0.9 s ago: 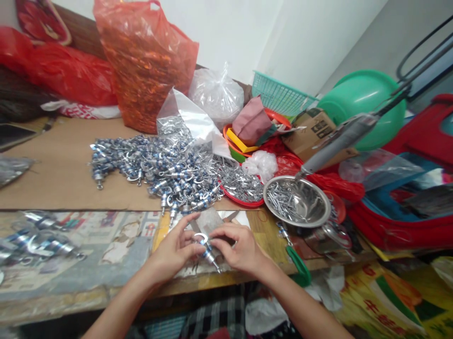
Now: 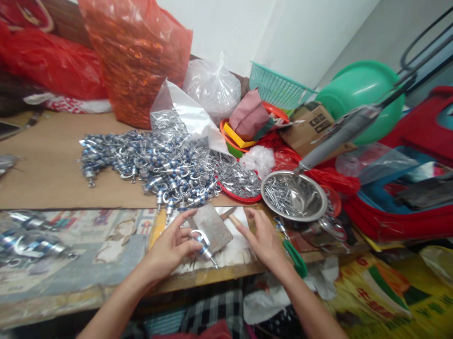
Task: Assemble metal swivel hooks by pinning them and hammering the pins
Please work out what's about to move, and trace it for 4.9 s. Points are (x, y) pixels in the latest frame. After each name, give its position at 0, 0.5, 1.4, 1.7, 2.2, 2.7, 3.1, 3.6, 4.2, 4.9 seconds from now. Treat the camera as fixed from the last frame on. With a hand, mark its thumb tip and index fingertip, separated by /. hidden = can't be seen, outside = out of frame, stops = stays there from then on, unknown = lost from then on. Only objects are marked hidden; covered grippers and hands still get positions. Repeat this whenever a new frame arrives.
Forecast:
small wooden-handled hammer: (246, 234) (254, 243) (266, 255) stops
silver and blue swivel hook: (204, 247) (204, 247) (207, 245) (211, 243) (209, 242) (214, 242) (211, 244) (213, 250) (203, 248) (201, 244)
left hand: (205, 241)/(197, 213) (205, 242)/(196, 212) (203, 241)/(203, 244) (206, 242)/(209, 244) (206, 243)/(205, 226) (206, 243)/(209, 240) (208, 245)/(211, 245) (210, 247)/(212, 251) (209, 250)/(197, 215) (204, 246)/(197, 212)
right hand: (239, 227)/(239, 217) (255, 253)/(242, 231) (245, 193)/(240, 189) (244, 191)/(240, 190) (215, 231)/(212, 226) (215, 249)/(217, 230) (226, 257)/(213, 253) (229, 255)/(214, 254) (242, 190)/(235, 186) (221, 227)/(209, 230)

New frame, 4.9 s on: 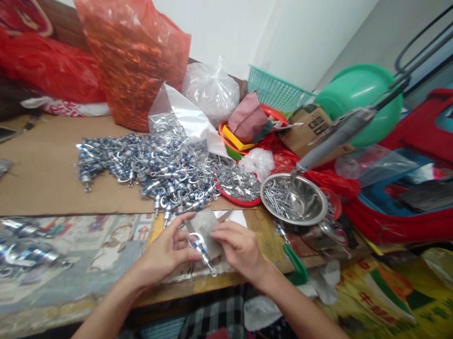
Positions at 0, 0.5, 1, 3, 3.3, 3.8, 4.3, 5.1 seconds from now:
silver and blue swivel hook: hidden hidden hidden (120, 199) (149, 229) (152, 235) (205, 242) (210, 243)
left hand: (203, 252)/(196, 217) (204, 252)/(197, 217) (204, 252)/(198, 217) (129, 199)/(118, 179) (159, 229)/(154, 221) (149, 237)/(151, 238) (196, 243)/(198, 247) (202, 242)/(205, 242)
right hand: (220, 233)/(209, 236) (217, 258)/(198, 244) (220, 260)/(199, 247) (243, 195)/(238, 190) (238, 189)/(233, 190) (238, 193)/(236, 189) (214, 230)/(213, 210) (208, 252)/(210, 231)

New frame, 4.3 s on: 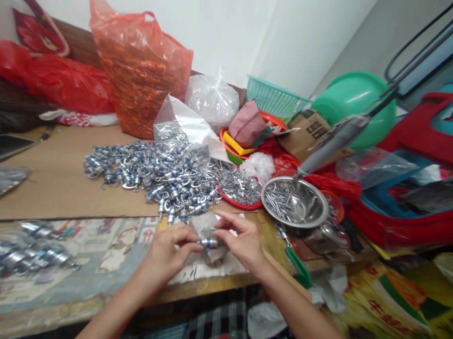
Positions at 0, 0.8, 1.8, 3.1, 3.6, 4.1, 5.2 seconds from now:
silver and blue swivel hook: (207, 243) (212, 244) (205, 252) stops
left hand: (199, 244)/(201, 248) (204, 243)/(207, 243) (202, 250)/(203, 240) (199, 241)/(183, 211) stops
right hand: (216, 231)/(214, 212) (210, 253)/(212, 232) (208, 261)/(205, 254) (219, 221)/(211, 209) (214, 232)/(204, 224) (207, 241)/(201, 230) (247, 239)/(249, 224)

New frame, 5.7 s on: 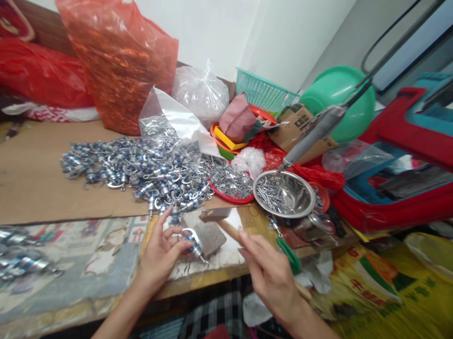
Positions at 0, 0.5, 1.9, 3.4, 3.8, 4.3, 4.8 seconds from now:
left hand: (192, 237)/(171, 208) (191, 240)/(192, 231) (197, 245)/(202, 233) (198, 244)/(191, 218) (194, 246)/(191, 217) stops
right hand: (246, 255)/(234, 231) (243, 243)/(239, 226) (204, 239)/(203, 221) (237, 190)/(231, 188) (241, 191)/(234, 185) (204, 238)/(192, 241) (198, 242)/(188, 245)

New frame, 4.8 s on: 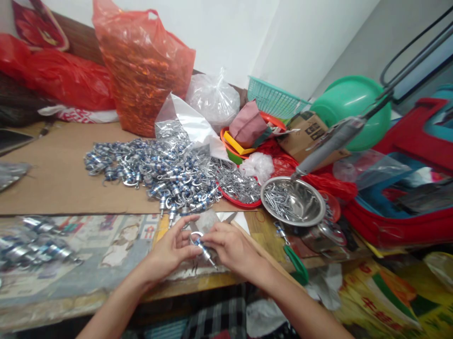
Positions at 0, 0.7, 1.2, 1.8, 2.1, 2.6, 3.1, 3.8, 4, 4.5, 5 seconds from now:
silver and blue swivel hook: (202, 247) (204, 247) (203, 246) (206, 248) (209, 249) (213, 244) (209, 242) (209, 242) (209, 241) (205, 245) (205, 244)
left hand: (203, 249)/(201, 219) (205, 248)/(201, 218) (206, 246)/(201, 218) (205, 244)/(204, 243) (206, 243)/(207, 247) (205, 242)/(207, 235) (207, 245)/(206, 223) (204, 235)/(204, 237) (204, 235)/(204, 237) (205, 236)/(206, 243) (207, 241)/(195, 220)
right hand: (208, 243)/(198, 245) (245, 241)/(246, 230) (249, 259)/(232, 236) (251, 240)/(247, 230) (235, 195)/(233, 196) (242, 192)/(242, 186) (214, 239)/(217, 215) (225, 257)/(211, 249) (225, 258)/(212, 248) (226, 250)/(208, 248) (240, 197)/(235, 195)

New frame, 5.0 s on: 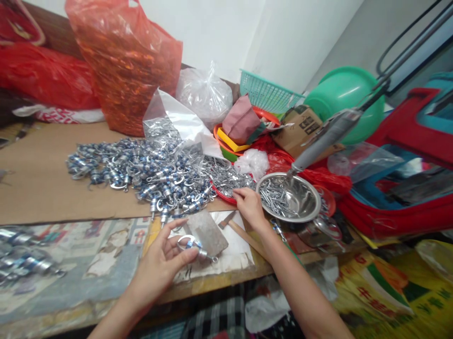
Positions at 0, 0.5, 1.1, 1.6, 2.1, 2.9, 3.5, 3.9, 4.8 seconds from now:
small wooden-handled hammer: (258, 247) (258, 247) (258, 247) (258, 247) (258, 247) (250, 252) (252, 243) (252, 243) (257, 246)
silver and blue swivel hook: (197, 248) (196, 248) (196, 249) (195, 248) (196, 248) (196, 249) (167, 243) hidden hidden
left hand: (198, 245)/(187, 222) (196, 244)/(189, 221) (194, 247)/(187, 225) (195, 247)/(187, 225) (196, 247)/(187, 225) (195, 245)/(188, 225) (180, 246)/(170, 223) (113, 223)/(115, 207) (197, 222)/(187, 210)
right hand: (234, 196)/(229, 194) (238, 191)/(232, 186) (206, 243)/(201, 249) (198, 238)/(190, 228) (237, 224)/(234, 216) (244, 254)/(226, 232) (243, 239)/(240, 220) (246, 218)/(240, 210) (238, 187)/(236, 189)

